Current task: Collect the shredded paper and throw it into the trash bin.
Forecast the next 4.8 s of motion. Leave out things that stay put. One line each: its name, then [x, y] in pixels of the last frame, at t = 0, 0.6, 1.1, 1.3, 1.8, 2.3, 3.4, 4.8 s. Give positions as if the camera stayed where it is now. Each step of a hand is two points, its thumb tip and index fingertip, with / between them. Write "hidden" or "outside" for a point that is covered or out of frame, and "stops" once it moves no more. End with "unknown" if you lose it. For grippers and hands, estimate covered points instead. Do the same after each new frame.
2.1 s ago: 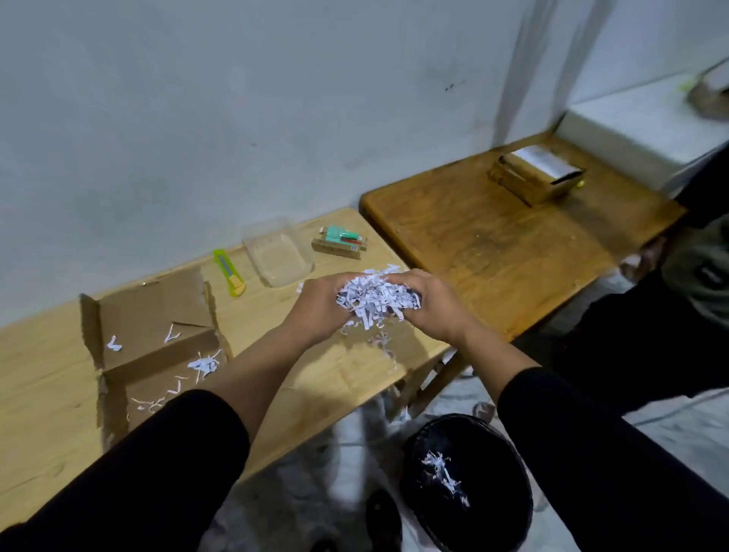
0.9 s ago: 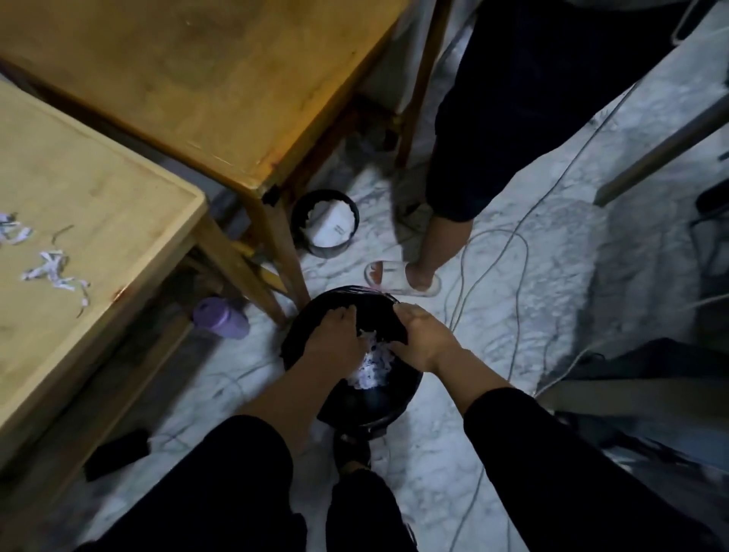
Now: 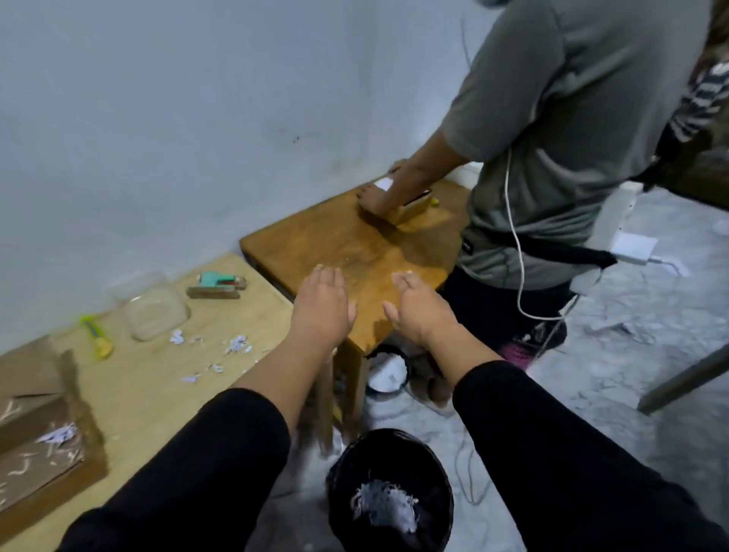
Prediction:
small bunch of white paper scraps: [216, 353] [216, 353] [216, 353] [216, 353] [221, 347] [241, 370] [239, 371] hidden
left hand: [360, 297]/[339, 264] [205, 380]/[162, 359] [192, 400]/[126, 394] [192, 375]/[134, 361] [213, 338]/[206, 325] [223, 365]/[233, 362] [217, 382]/[203, 363] [187, 396]/[172, 377]
right hand: [384, 297]/[397, 267] [241, 361]/[266, 314] [223, 390]/[243, 329] [220, 378]/[226, 318] [209, 369]/[207, 321] [221, 378]/[227, 355] [234, 411]/[234, 347] [229, 376]/[247, 378]

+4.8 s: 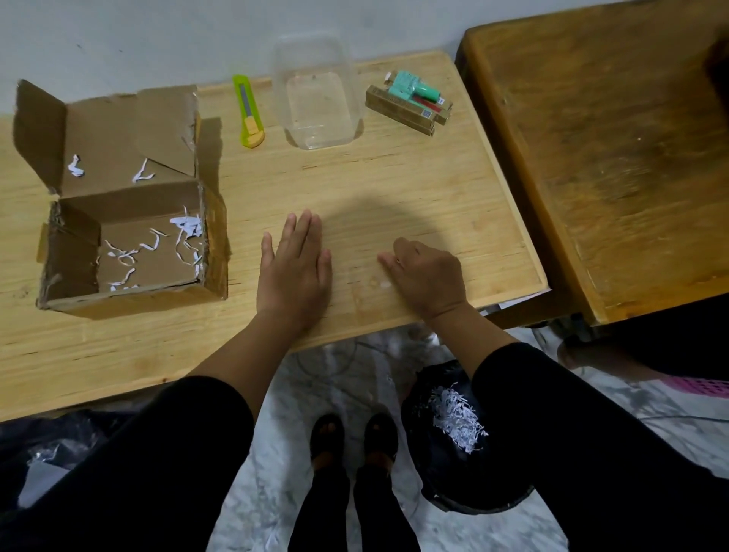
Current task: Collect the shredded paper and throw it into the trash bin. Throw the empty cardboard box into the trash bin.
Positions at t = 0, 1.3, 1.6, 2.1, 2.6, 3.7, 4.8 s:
small bunch of white paper scraps: hidden [568, 380] [553, 432] hidden hidden hidden hidden
open brown cardboard box: [128, 207] [128, 207] [128, 207] [128, 207] [128, 207] [145, 201] [264, 114]
left hand: [325, 250]/[314, 215] [437, 292]/[425, 253] [426, 293]/[420, 252] [420, 301]/[416, 266] [372, 202]/[361, 176] [88, 295]/[7, 229] [206, 234]/[122, 111]
right hand: [383, 251]/[402, 263] [555, 358]/[557, 377] [558, 420]/[567, 404] [556, 414]/[574, 395] [495, 230]/[532, 187] [127, 312]/[183, 208] [271, 252]/[336, 142]

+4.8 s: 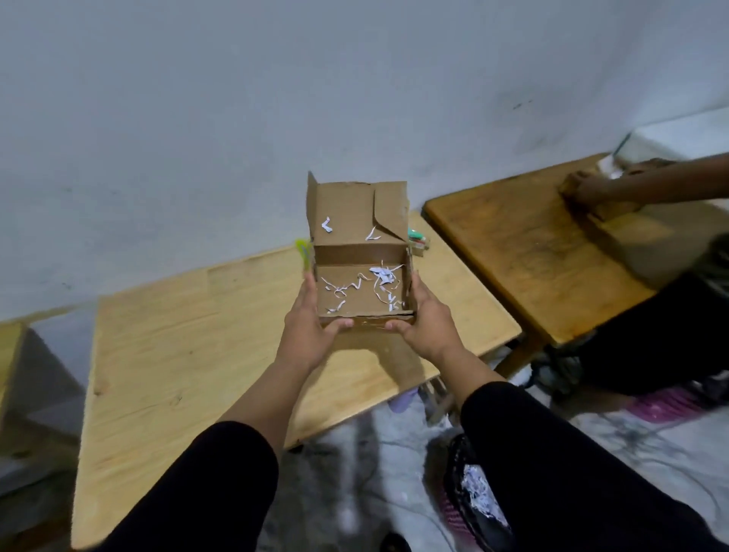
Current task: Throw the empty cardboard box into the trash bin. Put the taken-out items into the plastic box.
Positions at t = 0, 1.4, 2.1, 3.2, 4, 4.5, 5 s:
open brown cardboard box: [361, 259] [574, 505] [574, 505] hidden hidden hidden hidden
bundle of teal tubes and slim brown cartons: [417, 240] [417, 240] [417, 240] [417, 240] [403, 239] [367, 222] [356, 236]
left hand: [352, 320]/[307, 267] [609, 457]/[600, 414] [666, 272]/[642, 236] [365, 224]/[342, 215] [379, 247]/[331, 240] [370, 256]/[328, 239] [367, 260]/[327, 243]
right hand: [384, 326]/[409, 267] [643, 494]/[670, 478] [723, 296]/outside [414, 224]/[418, 209] [401, 246]/[411, 224] [366, 232]/[377, 213] [356, 235]/[361, 228]

